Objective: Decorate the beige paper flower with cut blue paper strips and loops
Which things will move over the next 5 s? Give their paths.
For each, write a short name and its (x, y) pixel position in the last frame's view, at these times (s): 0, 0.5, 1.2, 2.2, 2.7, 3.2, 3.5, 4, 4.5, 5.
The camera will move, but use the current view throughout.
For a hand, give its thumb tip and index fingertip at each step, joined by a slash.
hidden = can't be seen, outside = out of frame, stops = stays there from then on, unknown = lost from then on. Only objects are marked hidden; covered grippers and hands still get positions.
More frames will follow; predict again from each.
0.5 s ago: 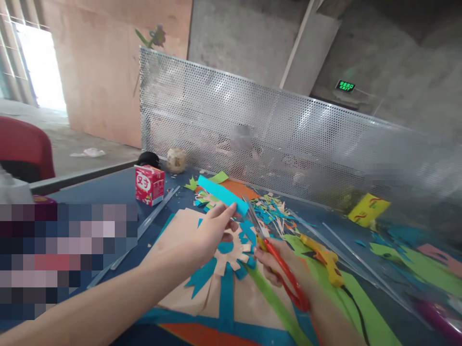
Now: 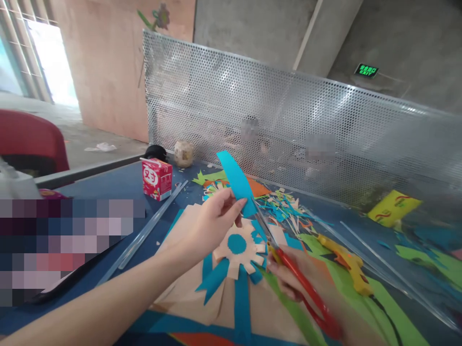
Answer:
wide blue paper strip: (238, 182) (235, 180) (231, 177) (229, 184) (232, 189) (234, 189) (234, 188) (237, 195) (242, 202) (242, 205)
left hand: (246, 200)/(244, 209) (244, 203)/(243, 213) (243, 203)/(242, 213) (244, 204)/(239, 213) (245, 207)/(242, 218) (239, 199)/(233, 210) (240, 200)/(235, 211) (244, 204)/(239, 214) (248, 209)/(244, 218) (241, 200)/(235, 213)
right hand: (262, 258)/(272, 266) (259, 261)/(273, 272) (259, 268)/(275, 274) (259, 261)/(274, 271) (259, 262)/(274, 271) (259, 265)/(274, 274) (257, 261)/(275, 274) (260, 261)/(272, 272) stops

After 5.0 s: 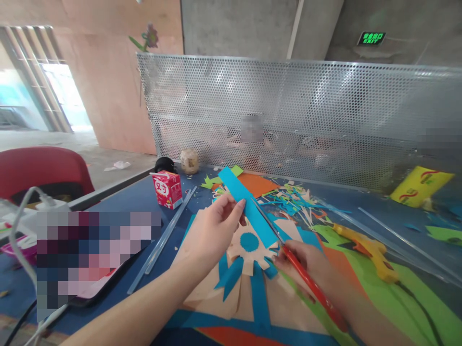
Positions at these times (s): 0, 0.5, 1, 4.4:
wide blue paper strip: (248, 205) (253, 209) (257, 215) (247, 220)
left hand: (245, 200)/(242, 213) (249, 204)/(246, 216) (252, 209)/(249, 220) (249, 214)/(252, 215)

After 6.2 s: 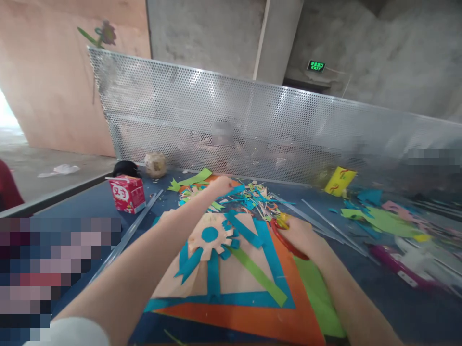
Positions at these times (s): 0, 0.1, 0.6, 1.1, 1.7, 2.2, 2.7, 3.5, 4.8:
red and yellow scissors: (279, 231) (275, 237) (259, 245) (259, 251) stops
wide blue paper strip: (235, 190) (213, 187) (193, 195) (170, 181) (156, 175) (154, 177) (172, 187) (189, 189) (198, 196)
beige paper flower with blue center and ribbons: (209, 235) (209, 235) (209, 235) (198, 238) (197, 238) (210, 227) (206, 225) (208, 221) (214, 232)
left hand: (238, 188)/(237, 184) (222, 179)/(220, 179) (194, 197)/(195, 194) (172, 186)/(173, 183) (161, 180)/(161, 178) (156, 179)/(156, 178) (176, 189)/(165, 180) (204, 204)/(207, 197) (215, 219)/(217, 214)
right hand: (272, 226)/(281, 237) (268, 230)/(275, 241) (248, 226)/(250, 226) (222, 238)/(227, 229) (217, 233)/(219, 225) (226, 218)/(234, 210) (227, 221)/(231, 208) (231, 218)/(234, 208) (234, 218)/(237, 203)

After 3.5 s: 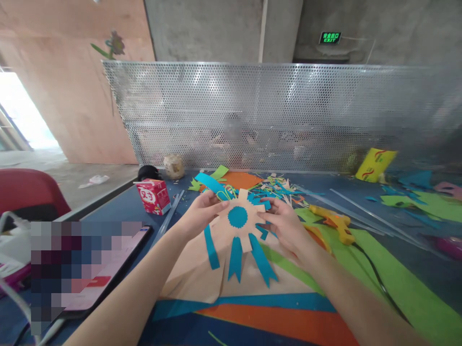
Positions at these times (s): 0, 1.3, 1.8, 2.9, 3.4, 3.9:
wide blue paper strip: (213, 185) (223, 192) (229, 195) (234, 186) (238, 183) (230, 188)
beige paper flower with blue center and ribbons: (238, 217) (245, 229) (247, 235) (239, 224) (242, 225) (244, 229)
left hand: (230, 200)/(232, 192) (243, 215)/(244, 209) (242, 223)/(244, 219) (236, 209)/(236, 193) (240, 211)/(233, 183) (238, 201)/(235, 193)
right hand: (260, 213)/(261, 202) (264, 213)/(264, 196) (254, 225)/(251, 212) (247, 214)/(248, 210) (252, 218)/(252, 211) (251, 222)/(249, 217)

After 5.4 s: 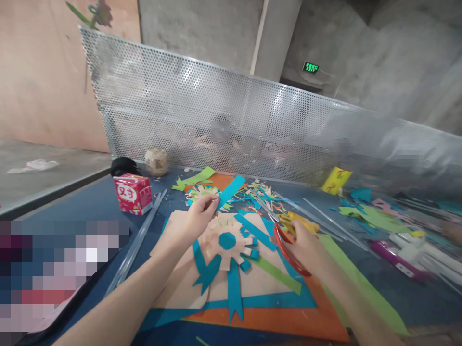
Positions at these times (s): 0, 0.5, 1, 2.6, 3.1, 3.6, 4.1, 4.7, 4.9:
red and yellow scissors: (282, 235) (265, 233) (267, 232) (275, 240) stops
wide blue paper strip: (230, 191) (238, 198) (240, 199) (219, 206) (231, 218) (231, 219) (231, 219) (227, 216) (226, 215)
yellow hot glue gun: (306, 224) (306, 224) (306, 224) (299, 202) (273, 192) (268, 195) stops
left hand: (222, 199)/(220, 207) (227, 204)/(228, 208) (229, 206)/(228, 214) (223, 204)/(218, 209) (231, 215)/(227, 221) (231, 214)/(231, 222) (230, 213)/(230, 221) (229, 210)/(225, 218) (229, 210)/(225, 215)
right hand: (276, 236)/(285, 234) (258, 233)/(265, 231) (259, 235)/(267, 239) (294, 211)/(303, 211) (268, 202)/(281, 201) (267, 205)/(277, 202) (270, 206)/(276, 203) (274, 206)/(280, 205) (274, 207)/(279, 206)

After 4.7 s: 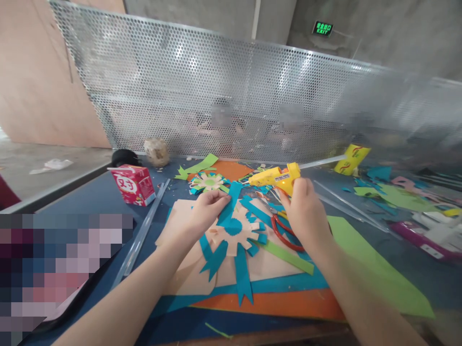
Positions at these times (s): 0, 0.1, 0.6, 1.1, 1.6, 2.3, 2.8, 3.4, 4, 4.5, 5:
wide blue paper strip: (230, 203) (230, 202) (232, 201) (230, 190) (221, 187) (210, 188) (220, 197) (215, 207) (209, 192) (212, 183) (199, 177)
beige paper flower with blue center and ribbons: (233, 227) (233, 227) (233, 227) (233, 227) (233, 227) (242, 219) (257, 215) (254, 227) (265, 220) (266, 217) (262, 206)
yellow hot glue gun: (278, 178) (277, 178) (302, 182) (315, 207) (337, 219) stops
left hand: (231, 196)/(228, 204) (231, 196)/(229, 202) (233, 195)/(232, 201) (220, 192)/(225, 189) (211, 191)/(215, 188) (203, 187)/(208, 186) (214, 196)/(217, 194) (220, 205)/(226, 203) (209, 190)/(209, 175) (207, 183)/(201, 168) (200, 180)/(197, 179)
right hand: (281, 190)/(288, 188) (281, 190)/(288, 189) (296, 192)/(308, 189) (312, 204)/(323, 204) (244, 224)/(249, 214) (256, 216)/(254, 207) (268, 201)/(267, 181) (263, 210)/(262, 186) (272, 202)/(272, 193) (270, 200)/(271, 193) (271, 194)/(273, 194)

